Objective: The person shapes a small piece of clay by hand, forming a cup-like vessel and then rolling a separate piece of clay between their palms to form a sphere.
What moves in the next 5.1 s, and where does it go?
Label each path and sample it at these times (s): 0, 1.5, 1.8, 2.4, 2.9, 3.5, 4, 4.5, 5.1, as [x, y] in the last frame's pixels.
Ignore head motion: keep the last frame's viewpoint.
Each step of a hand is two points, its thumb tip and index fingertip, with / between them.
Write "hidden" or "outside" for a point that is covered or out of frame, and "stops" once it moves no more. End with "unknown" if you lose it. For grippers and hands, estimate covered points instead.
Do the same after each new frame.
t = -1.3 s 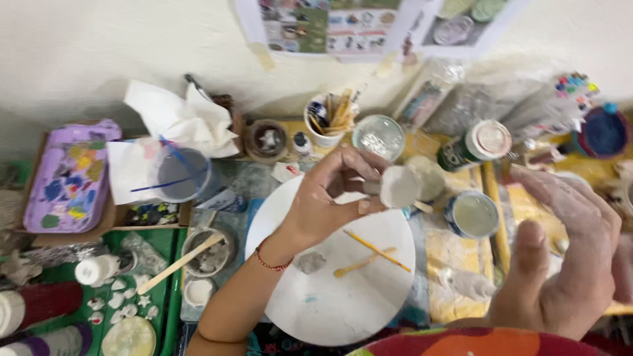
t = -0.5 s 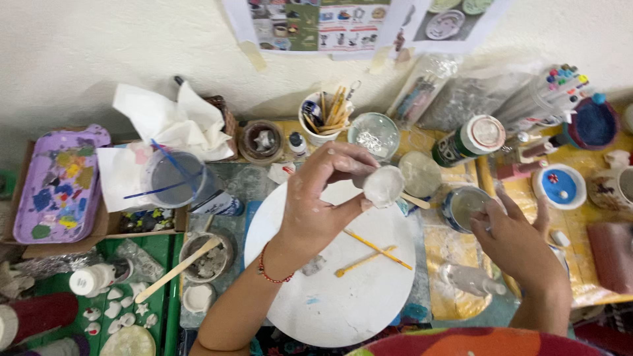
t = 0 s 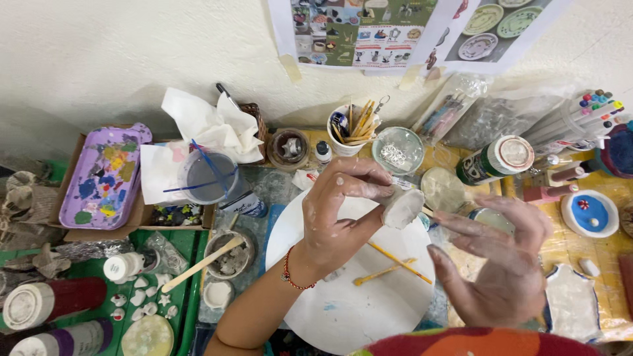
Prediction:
small stemmed clay cup: [402, 209] [394, 188] [391, 184] [377, 181] [369, 181] [370, 175] [370, 171] [380, 179] [394, 184]
left hand: [400, 204]/[379, 190] [390, 202]/[375, 175] [388, 198]/[371, 172] [374, 189]/[357, 169] [366, 186]/[350, 165] [366, 181]/[344, 163] [368, 183]/[342, 163] [374, 190]/[355, 167] [380, 201]/[373, 173]
right hand: [441, 244]/[455, 242] [396, 275]/[407, 221] [397, 275]/[401, 221] [395, 282]/[395, 228] [381, 240]/[391, 211] [378, 272]/[381, 223] [389, 222]/[390, 191] [362, 205]/[423, 176] [369, 210]/[436, 168]

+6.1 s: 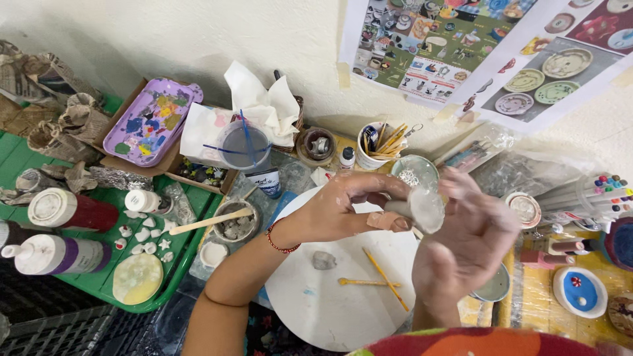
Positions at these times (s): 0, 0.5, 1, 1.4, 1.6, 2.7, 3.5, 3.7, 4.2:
small stemmed clay cup: [420, 209] [409, 193] [409, 206] [442, 276] [480, 309] [566, 314] stops
left hand: [395, 227]/[405, 195] [387, 207]/[406, 200] [378, 226]/[398, 221] [443, 306]/[453, 298] [493, 342]/[498, 325] [595, 350]/[611, 313] [550, 345]/[562, 316] [531, 337]/[546, 307] [441, 288]/[457, 257]
right hand: [433, 239]/[487, 202] [498, 266]/[455, 267] [413, 293]/[436, 286] [430, 316]/[463, 301] outside/[526, 344] [577, 318]/[602, 320] outside/[591, 355] [561, 349]/[572, 352] [563, 328]/[567, 324]

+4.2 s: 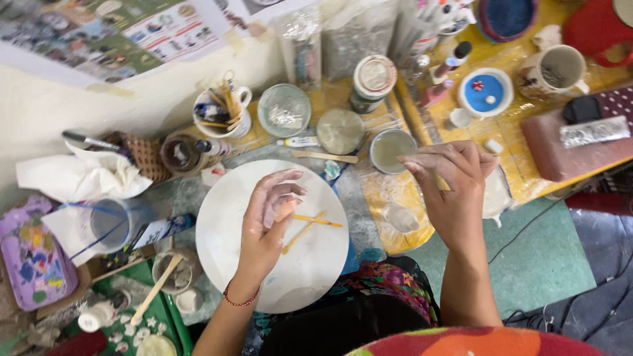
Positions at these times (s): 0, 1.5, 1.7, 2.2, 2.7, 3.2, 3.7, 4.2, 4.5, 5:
gray clay lump: hidden hidden [264, 247] [282, 197] [318, 209] [297, 204] [218, 128] [141, 41] [130, 43] [99, 31]
left hand: [298, 208]/[292, 172] [258, 269]/[248, 242] [241, 256]/[244, 245] [220, 236]/[254, 212] [213, 286]/[277, 224] [183, 292]/[242, 209] outside/[152, 158] outside/[23, 6] outside outside
right hand: [405, 164]/[405, 159] [312, 208]/[315, 191] [282, 230]/[274, 204] [287, 210]/[284, 185] [298, 217]/[286, 199] [259, 226]/[272, 220] [163, 156]/[132, 128] outside outside outside

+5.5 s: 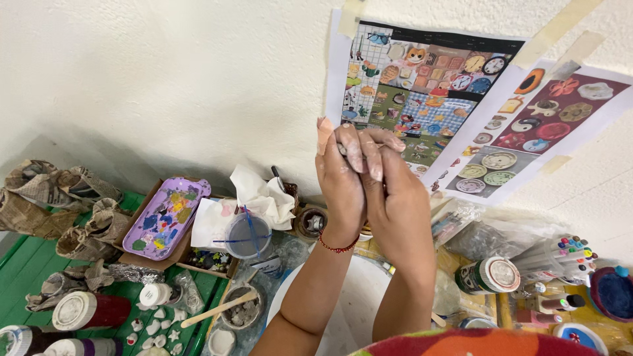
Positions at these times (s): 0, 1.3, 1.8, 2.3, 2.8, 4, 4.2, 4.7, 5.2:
gray clay lump: [344, 150] [347, 149] [406, 161] [376, 165] [367, 163] [334, 175] [341, 166] [364, 172] [363, 183]
left hand: [328, 127]/[352, 163] [327, 124]/[348, 163] [386, 136]/[443, 139] [357, 139]/[400, 162] [334, 138]/[399, 166] [295, 126]/[315, 172] [313, 133]/[351, 160] [339, 142]/[399, 154] [331, 159]/[384, 177]
right hand: [368, 165]/[370, 150] [362, 162]/[361, 153] [394, 156]/[381, 150] [364, 174]/[370, 161] [382, 166]/[362, 148] [315, 182]/[343, 153] [322, 178]/[348, 154] [351, 178]/[366, 164] [359, 172]/[356, 175]

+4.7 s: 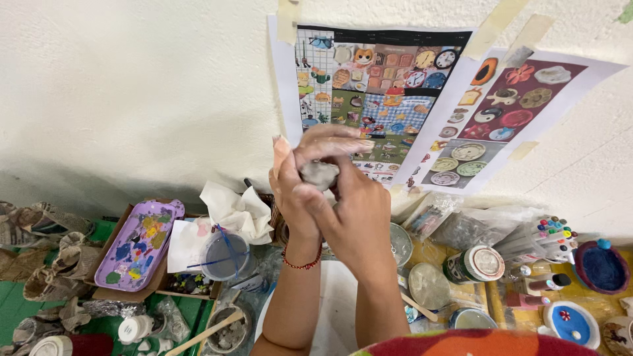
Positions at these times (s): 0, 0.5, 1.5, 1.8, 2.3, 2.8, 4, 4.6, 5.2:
gray clay lump: [319, 176] [318, 189] [318, 280] hidden hidden hidden outside stops
left hand: [287, 149]/[352, 154] [282, 167]/[342, 178] [299, 286]/[307, 274] [295, 310]/[310, 318] [351, 355]/[344, 347] [352, 346]/[345, 340] outside/[347, 355] outside outside
right hand: [312, 183]/[327, 166] [315, 177]/[316, 179] [307, 306]/[323, 312] outside outside outside outside outside outside

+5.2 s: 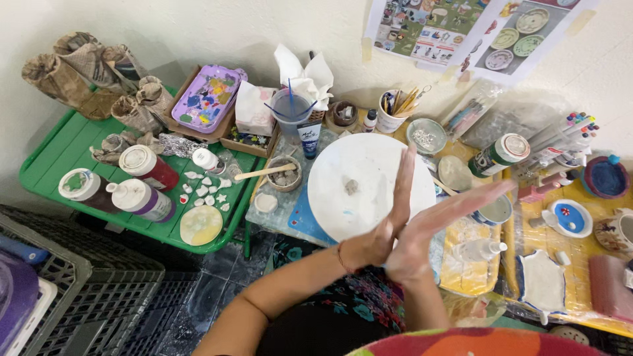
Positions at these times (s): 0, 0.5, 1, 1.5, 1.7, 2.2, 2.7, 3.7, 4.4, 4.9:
small gray clay ball: hidden hidden [403, 231] [406, 229] [411, 219] hidden hidden hidden [412, 224] [410, 164]
left hand: [387, 222]/[411, 153] [369, 246]/[397, 144] [373, 223]/[403, 142] [377, 223]/[404, 145] [356, 219]/[389, 150] [392, 200]/[409, 188] [344, 185]/[352, 170] [351, 195]/[367, 151] [394, 256]/[394, 179] [384, 159]/[396, 114]
right hand: [424, 237]/[485, 189] [416, 234]/[484, 178] [415, 253]/[485, 196] [419, 255]/[498, 200] [430, 231]/[499, 175] [413, 181]/[446, 134] [355, 202]/[351, 188] [378, 217]/[410, 172] [444, 208]/[484, 165] [438, 164]/[481, 123]

